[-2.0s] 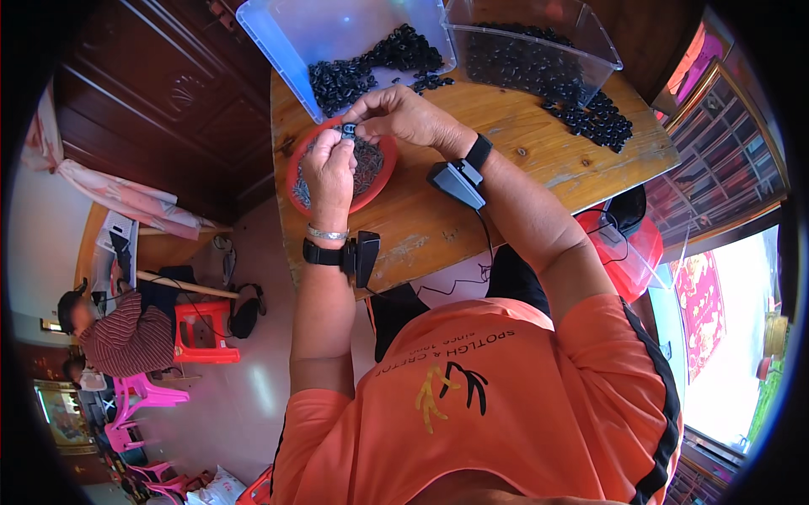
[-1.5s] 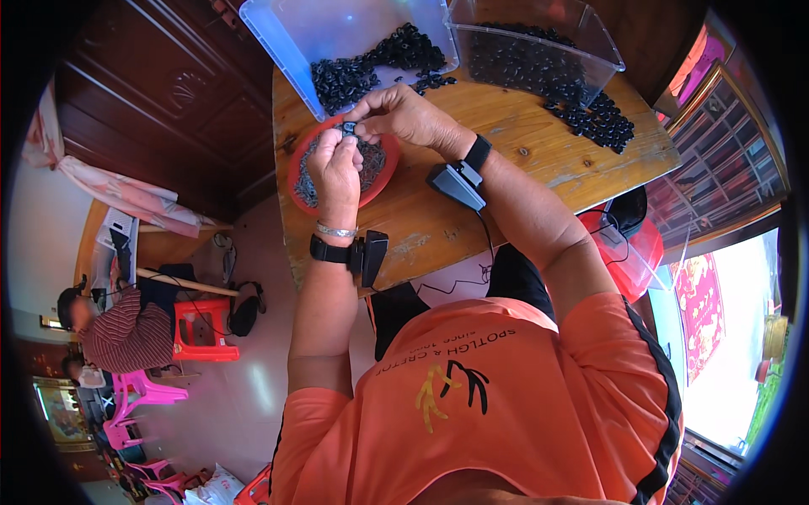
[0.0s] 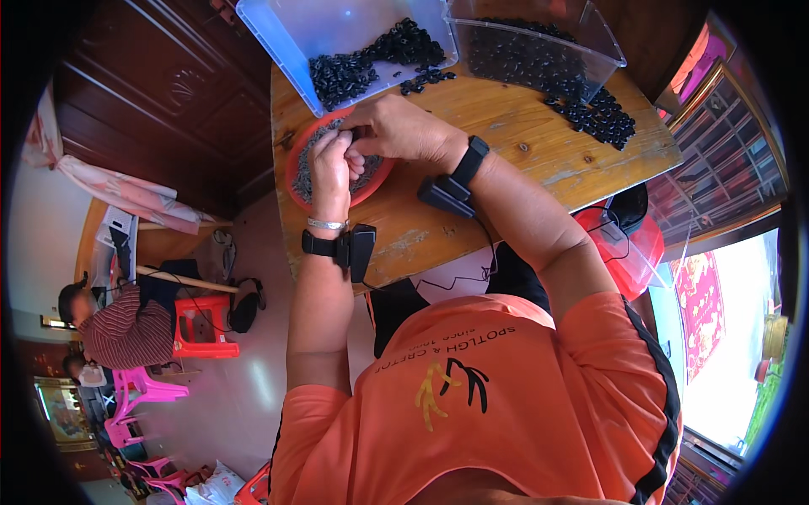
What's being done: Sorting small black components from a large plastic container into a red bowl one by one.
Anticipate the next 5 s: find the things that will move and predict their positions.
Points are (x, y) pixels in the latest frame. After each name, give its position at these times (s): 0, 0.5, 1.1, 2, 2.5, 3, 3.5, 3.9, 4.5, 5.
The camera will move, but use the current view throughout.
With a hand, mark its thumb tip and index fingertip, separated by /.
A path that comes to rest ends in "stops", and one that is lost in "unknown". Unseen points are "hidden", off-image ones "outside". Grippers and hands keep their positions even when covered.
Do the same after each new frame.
small black plastic base: hidden hidden hidden hidden (339, 121) (342, 125) (332, 128) stops
left hand: (342, 130)/(357, 142) (339, 131)/(356, 145) (333, 127)/(348, 135) (341, 125)/(353, 133) (335, 125)/(352, 133) (344, 129)/(351, 133) (332, 131)/(339, 140) (324, 133)/(332, 144) stops
right hand: (361, 147)/(348, 136) (356, 142)/(354, 132) outside (422, 106)/(419, 103) (348, 122)/(341, 117) (351, 127)/(346, 123) (373, 142)/(374, 139) (363, 152)/(364, 148) (351, 139)/(348, 133) (350, 133)/(340, 127)

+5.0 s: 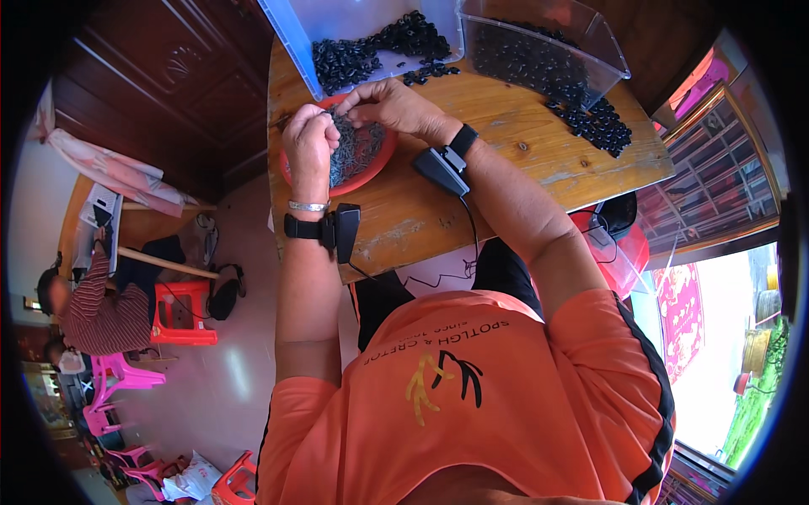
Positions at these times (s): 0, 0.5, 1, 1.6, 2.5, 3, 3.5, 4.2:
small black plastic base: (329, 112) (343, 108) (346, 111) (345, 112) (340, 109) (342, 111) (345, 114) (330, 113)
left hand: (325, 114)/(332, 126) (344, 113)/(345, 121) (348, 117)/(343, 123) (347, 119)/(345, 124) (344, 115)/(348, 122) (343, 117)/(348, 123) (344, 121)/(346, 125) (333, 116)/(340, 121)
right hand: (350, 118)/(340, 112) (353, 98)/(349, 102) (352, 104)/(350, 108) (354, 106)/(354, 109) (346, 106)/(347, 112) (349, 105)/(351, 112) (356, 113)/(355, 111) (417, 74)/(416, 74)

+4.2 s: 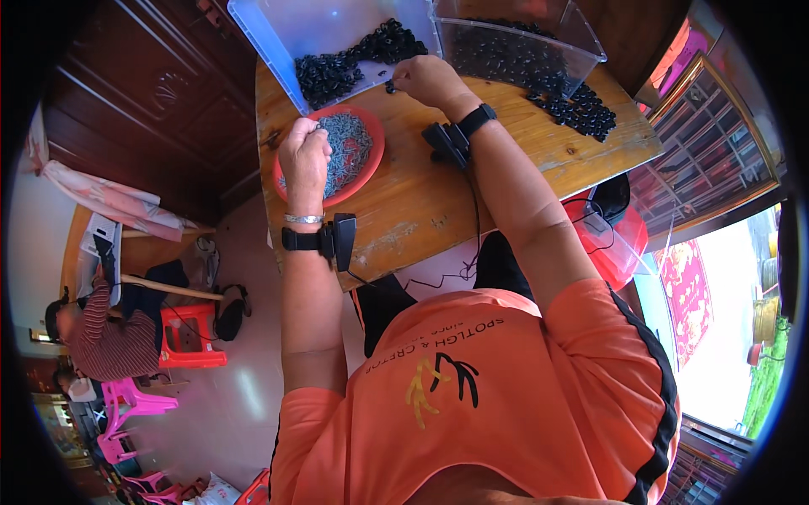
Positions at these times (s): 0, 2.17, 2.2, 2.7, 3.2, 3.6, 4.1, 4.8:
right hand: (399, 81)/(398, 82) (341, 122)/(331, 118) (340, 123)/(330, 118) (341, 118)/(332, 120) (337, 126)/(329, 126) (335, 112)/(331, 112) (343, 104)/(337, 102) (341, 115)/(336, 110)

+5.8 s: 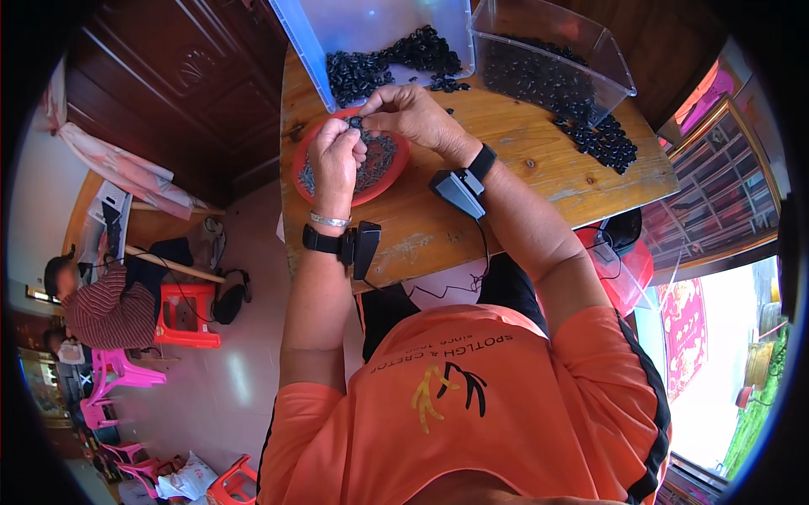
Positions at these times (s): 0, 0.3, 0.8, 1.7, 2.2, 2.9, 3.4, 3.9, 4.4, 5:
small black plastic base: hidden hidden hidden hidden hidden hidden hidden (407, 117) (365, 126) (355, 123)
left hand: (353, 129)/(358, 137) (349, 129)/(358, 136) (350, 125)/(363, 132) (345, 125)/(360, 136) (342, 121)/(358, 135) (352, 115)/(362, 130) (373, 116)/(382, 126) (393, 126)/(399, 134) (363, 130)/(368, 141) (350, 124)/(365, 136)
right hand: (365, 126)/(360, 119) (363, 135)/(358, 122) (363, 140)/(359, 121) (365, 136)/(358, 123) (369, 117)/(365, 101) (465, 152)/(464, 137) (464, 140)/(461, 131) (415, 120)/(408, 113) (374, 133)/(365, 125) (375, 129)/(367, 120)

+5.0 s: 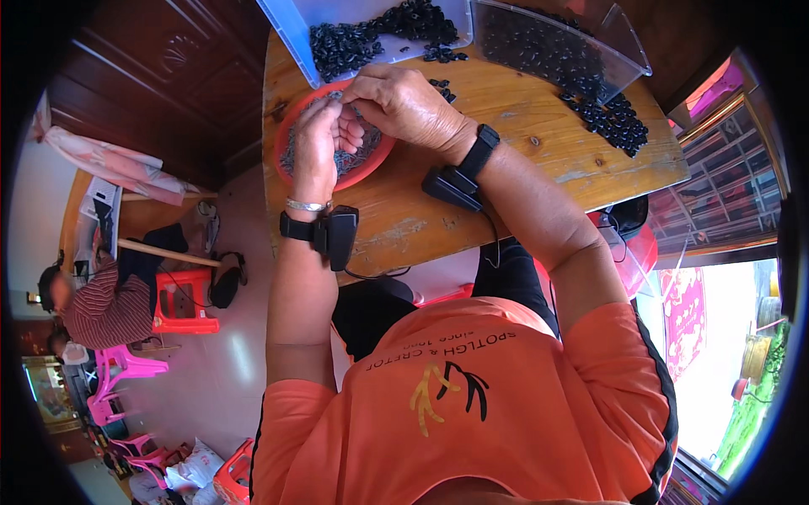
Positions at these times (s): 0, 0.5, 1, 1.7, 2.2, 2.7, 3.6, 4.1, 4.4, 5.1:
small black plastic base: (339, 98) hidden hidden (299, 98) (311, 92) (351, 99) (348, 104) (346, 106) (348, 106) (351, 113)
left hand: (334, 99)/(351, 112) (330, 97)/(354, 108) (329, 97)/(354, 94) (307, 97)/(320, 106) (315, 95)/(329, 106) (351, 104)/(361, 117) (348, 110)/(353, 116) (348, 110)/(353, 116) (349, 110)/(355, 118) (353, 116)/(359, 128)
right hand: (361, 103)/(351, 94) (357, 105)/(348, 97) (352, 99)/(345, 98) (364, 134)/(355, 121) (352, 102)/(347, 98) (364, 91)/(354, 94) (361, 97)/(363, 95) (364, 98)/(365, 94) (363, 99)/(364, 95) (368, 110)/(365, 103)

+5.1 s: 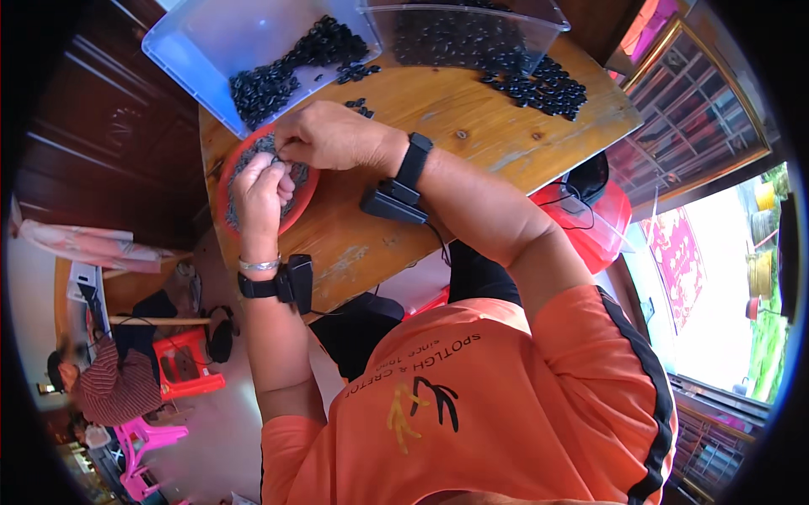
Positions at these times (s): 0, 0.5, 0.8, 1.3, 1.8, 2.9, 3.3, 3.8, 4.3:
small black plastic base: (276, 159) (258, 152) (261, 153) (266, 152) (268, 147) (267, 149) (270, 147) stops
small black plastic cap: hidden (368, 112) (353, 109) (320, 104) (284, 143) (279, 148) (284, 128) (283, 142) (281, 138)
left hand: (278, 162)/(287, 171) (259, 153)/(272, 161) (263, 154)/(277, 164) (266, 154)/(279, 160) (266, 153)/(283, 155) (260, 155)/(277, 159) (262, 153)/(279, 148) (279, 152)/(286, 158) (274, 155)/(280, 161)
right hand: (289, 153)/(286, 146) (362, 98)/(366, 94) (367, 114)/(372, 102) (326, 107)/(319, 101) (293, 147)/(276, 139) (289, 151)/(281, 150) (295, 121)/(287, 118) (291, 128)/(280, 126) (294, 127)/(284, 126)

